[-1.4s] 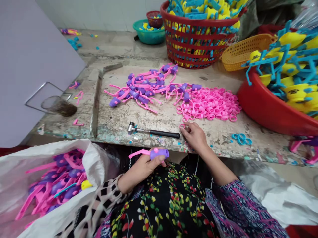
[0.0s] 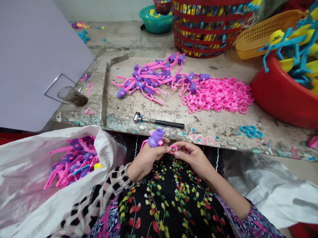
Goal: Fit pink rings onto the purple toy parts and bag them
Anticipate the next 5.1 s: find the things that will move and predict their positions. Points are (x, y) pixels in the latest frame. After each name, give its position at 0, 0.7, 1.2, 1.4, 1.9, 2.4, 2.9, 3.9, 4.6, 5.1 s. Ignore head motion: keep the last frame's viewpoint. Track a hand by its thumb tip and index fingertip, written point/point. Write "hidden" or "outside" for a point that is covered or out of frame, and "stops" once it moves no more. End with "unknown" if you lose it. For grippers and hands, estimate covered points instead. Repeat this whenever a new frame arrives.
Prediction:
purple toy part with pink legs: (155, 139) (157, 140) (159, 141) (160, 144) (165, 149) (166, 150) (167, 151) (170, 149) stops
pink plastic ring: (173, 149) (172, 151) (177, 146) (181, 147) (183, 149) (182, 149) (181, 150) (182, 150) (183, 150) (182, 152)
left hand: (172, 147)/(170, 141) (171, 152)/(167, 147) (175, 148)/(172, 148) (174, 148)/(173, 151) (173, 156)/(172, 159) (170, 157)/(170, 159) (168, 156)/(168, 159) (178, 158)/(175, 151) (175, 148)/(173, 145) (175, 146)/(176, 152)
right hand: (174, 153)/(172, 146) (173, 153)/(171, 147) (177, 150)/(176, 144) (184, 149)/(181, 141) (186, 150)/(183, 144) (185, 151)/(182, 144) (183, 153)/(181, 145) (180, 151)/(181, 146) (180, 152)/(181, 148) (179, 154)/(179, 150)

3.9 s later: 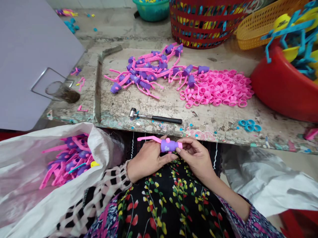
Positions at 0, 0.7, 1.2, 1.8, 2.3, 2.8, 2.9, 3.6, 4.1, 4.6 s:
left hand: (176, 155)/(172, 148) (172, 144)/(170, 141) (172, 142)/(173, 149) (172, 146)/(170, 154) (168, 146)/(169, 157) (168, 146)/(169, 157) (169, 147)/(169, 157) (171, 145)/(169, 157) (173, 147)/(166, 158) (170, 145)/(170, 154)

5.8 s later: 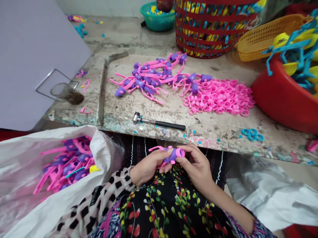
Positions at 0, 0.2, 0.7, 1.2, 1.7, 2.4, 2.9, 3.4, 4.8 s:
purple toy part with pink legs: (169, 155) (170, 155) (170, 155) (170, 154) (169, 153) (169, 154) (177, 161) (182, 165) (178, 156)
pink plastic ring: (180, 153) (181, 153) (181, 153) (180, 152) (180, 151) (181, 153) (188, 166) (190, 171) (184, 162)
left hand: (172, 149)/(174, 163) (173, 149)/(174, 164) (173, 149)/(172, 163) (173, 149)/(174, 163) (173, 148)/(174, 162) (174, 150)/(174, 162) (178, 147)/(174, 167) (183, 153)/(182, 154) (177, 148)/(173, 147)
right hand: (178, 158)/(178, 151) (178, 157)/(177, 149) (178, 156)/(176, 148) (178, 155)/(176, 148) (178, 154)/(176, 147) (179, 157)/(176, 149) (191, 137)/(172, 141) (190, 141)/(174, 141) (187, 139)/(181, 136)

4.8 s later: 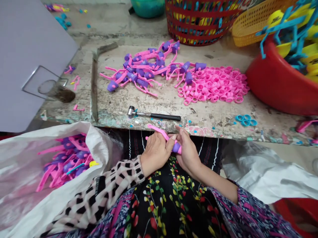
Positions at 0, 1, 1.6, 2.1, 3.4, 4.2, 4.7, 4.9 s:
purple toy part with pink legs: (174, 145) (175, 144) (171, 139) (171, 140) hidden hidden hidden hidden
pink plastic ring: (180, 150) (182, 147) (179, 144) (180, 145) hidden hidden hidden hidden
purple toy part with pink legs: (113, 86) (113, 86) (113, 86) (113, 86) (113, 86) (122, 79) (134, 98) (132, 98)
left hand: (173, 138)/(169, 137) (175, 135)/(171, 138) (189, 149)/(176, 132) (183, 149)/(174, 135) (138, 114)/(135, 109) (133, 77)/(123, 80) (140, 83)/(134, 88) (137, 82)/(133, 88)
right hand: (181, 128)/(175, 126) (181, 125)/(170, 125) (182, 122)/(173, 121) (184, 124)/(170, 124) (152, 143)/(148, 143) (161, 133)/(156, 134) (159, 136)/(153, 137) (159, 137)/(154, 138)

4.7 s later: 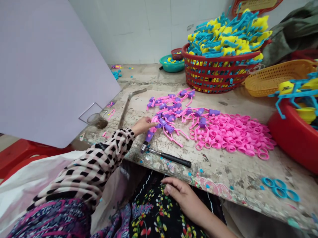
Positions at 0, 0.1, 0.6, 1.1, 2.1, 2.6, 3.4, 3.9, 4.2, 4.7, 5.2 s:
purple toy part with pink legs: (150, 135) (148, 135) (146, 135) (150, 133) (172, 154) (186, 165) (176, 186) (177, 167) (179, 167) (179, 170) (182, 176)
pink plastic ring: hidden hidden hidden hidden (200, 147) (200, 147) (200, 147) (200, 147) (198, 148) (199, 160) (198, 171)
left hand: (158, 123)/(152, 126) (155, 123)/(151, 127) (152, 123)/(149, 128) (155, 122)/(151, 128) (155, 136)/(158, 135) (167, 150)/(170, 150) (182, 176)/(188, 171) (178, 158)/(185, 174) (178, 158)/(184, 178) (181, 160)/(191, 177) (182, 169)/(189, 186)
right hand: (166, 185)/(161, 182) (166, 186)/(161, 183) (166, 189)/(161, 186) (165, 189)/(161, 186) (180, 179)/(179, 164) (188, 174)/(192, 162) (188, 195)/(178, 183) (202, 154)/(199, 149) (198, 150)/(196, 151) (203, 162)/(198, 153) (201, 174)/(199, 168)

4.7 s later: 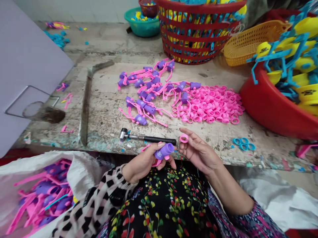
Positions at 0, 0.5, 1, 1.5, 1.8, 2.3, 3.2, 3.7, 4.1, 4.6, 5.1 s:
purple toy part with pink legs: (164, 152) (168, 157) (170, 162) (169, 161) (168, 159) (170, 162) stops
pink plastic ring: (184, 138) (183, 151) (185, 153) (180, 159) (185, 157) (186, 159) (185, 164) (185, 163) (184, 162) (182, 161) (181, 159)
left hand: (165, 142)/(177, 156) (167, 151)/(175, 165) (170, 157)/(178, 169) (171, 158)/(176, 171) (172, 160)/(174, 169) (169, 158)/(174, 174) (169, 158)/(174, 173) (171, 159)/(175, 174) (173, 158)/(175, 176) (172, 156)/(174, 175) (172, 154)/(173, 176)
right hand: (187, 139)/(182, 131) (186, 152)/(184, 146) (187, 153)/(183, 145) (180, 162)/(177, 150) (187, 157)/(183, 151) (189, 155)/(183, 155) (189, 163)/(185, 155) (187, 164)/(184, 154) (186, 164)/(183, 154) (183, 163)/(181, 154) (181, 162)/(180, 154)

